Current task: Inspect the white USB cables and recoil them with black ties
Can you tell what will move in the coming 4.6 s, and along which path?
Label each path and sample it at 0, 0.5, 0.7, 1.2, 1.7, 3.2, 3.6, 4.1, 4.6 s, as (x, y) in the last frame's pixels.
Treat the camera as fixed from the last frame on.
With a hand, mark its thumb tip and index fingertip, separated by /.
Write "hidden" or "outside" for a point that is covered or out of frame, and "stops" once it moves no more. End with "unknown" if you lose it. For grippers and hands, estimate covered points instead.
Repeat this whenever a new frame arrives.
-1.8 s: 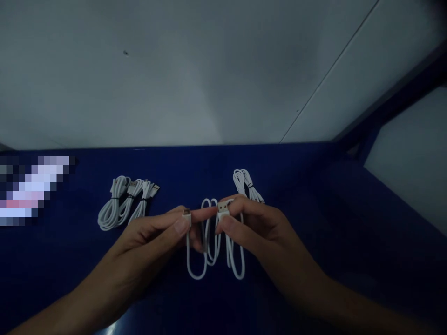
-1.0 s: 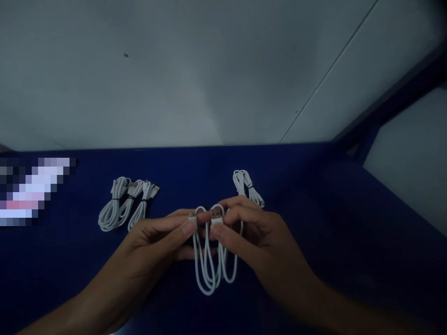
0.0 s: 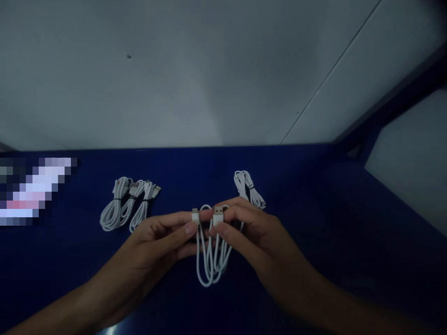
right hand: (213, 221)/(212, 242) (212, 222)/(216, 243) (212, 224)/(226, 248) (212, 223)/(220, 244) (211, 219)/(218, 240) (213, 225)/(225, 245) (212, 227)/(222, 244) stops

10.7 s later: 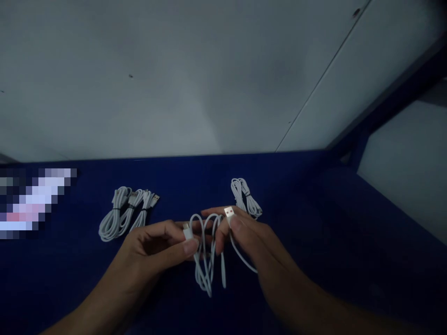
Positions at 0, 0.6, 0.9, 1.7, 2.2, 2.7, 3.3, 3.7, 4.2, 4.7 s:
white USB cable: (212, 251) (209, 258) (206, 260) (205, 264) stops
left hand: (195, 240)/(190, 259) (205, 245)/(201, 258) (200, 242)/(202, 255) (205, 248)/(206, 267) stops
right hand: (232, 211)/(221, 255) (216, 226)/(216, 274) (214, 229)/(217, 280) (213, 229)/(219, 280) (213, 228)/(218, 274) (213, 230)/(218, 276) (214, 229)/(219, 276) (213, 229)/(217, 272) (212, 231)/(218, 277) (212, 232)/(218, 276)

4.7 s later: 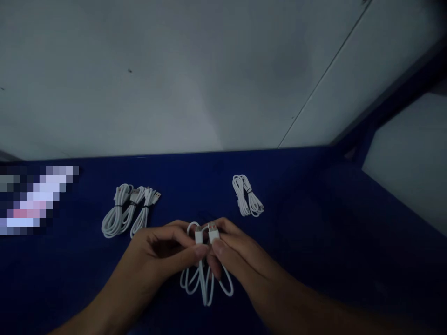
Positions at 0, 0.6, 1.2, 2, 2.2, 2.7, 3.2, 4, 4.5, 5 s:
white USB cable: (204, 264) (205, 263) (204, 266) (207, 267) (208, 266) (210, 263) (209, 263) (200, 248) (203, 239) (207, 232)
left hand: (206, 249)/(206, 263) (205, 253)/(206, 259) (208, 254)/(202, 261) (207, 254)/(203, 260) (208, 254)/(204, 259) (209, 251)/(207, 260) (207, 250)/(205, 257) (181, 217)/(199, 222) (189, 223)/(196, 218) (179, 214)/(208, 210)
right hand: (212, 232)/(218, 275) (210, 236)/(213, 280) (211, 237)/(226, 281) (210, 239)/(206, 281) (208, 241)/(195, 273) (217, 241)/(234, 268) (212, 245)/(228, 273) (213, 227)/(204, 242) (228, 205)/(216, 223) (237, 195)/(214, 200)

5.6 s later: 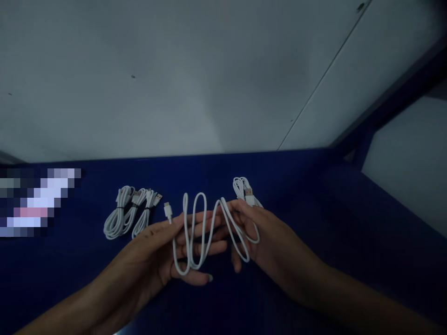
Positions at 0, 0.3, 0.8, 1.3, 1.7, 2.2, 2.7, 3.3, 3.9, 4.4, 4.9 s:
left hand: (191, 219)/(213, 218) (177, 226)/(206, 224) (190, 218)/(214, 211) (173, 210)/(205, 208) (170, 211)/(197, 212) (175, 211)/(200, 212) (173, 212)/(198, 214) (166, 208)/(193, 210) (166, 211)/(191, 209) (169, 217)/(193, 219) (168, 215)/(196, 215)
right hand: (229, 199)/(213, 216) (228, 198)/(212, 224) (222, 205)/(206, 224) (230, 196)/(212, 207) (231, 196)/(215, 204) (218, 212)/(214, 213) (223, 208)/(217, 214) (232, 195)/(217, 206) (238, 190)/(223, 193) (239, 186)/(225, 193) (240, 187)/(225, 192)

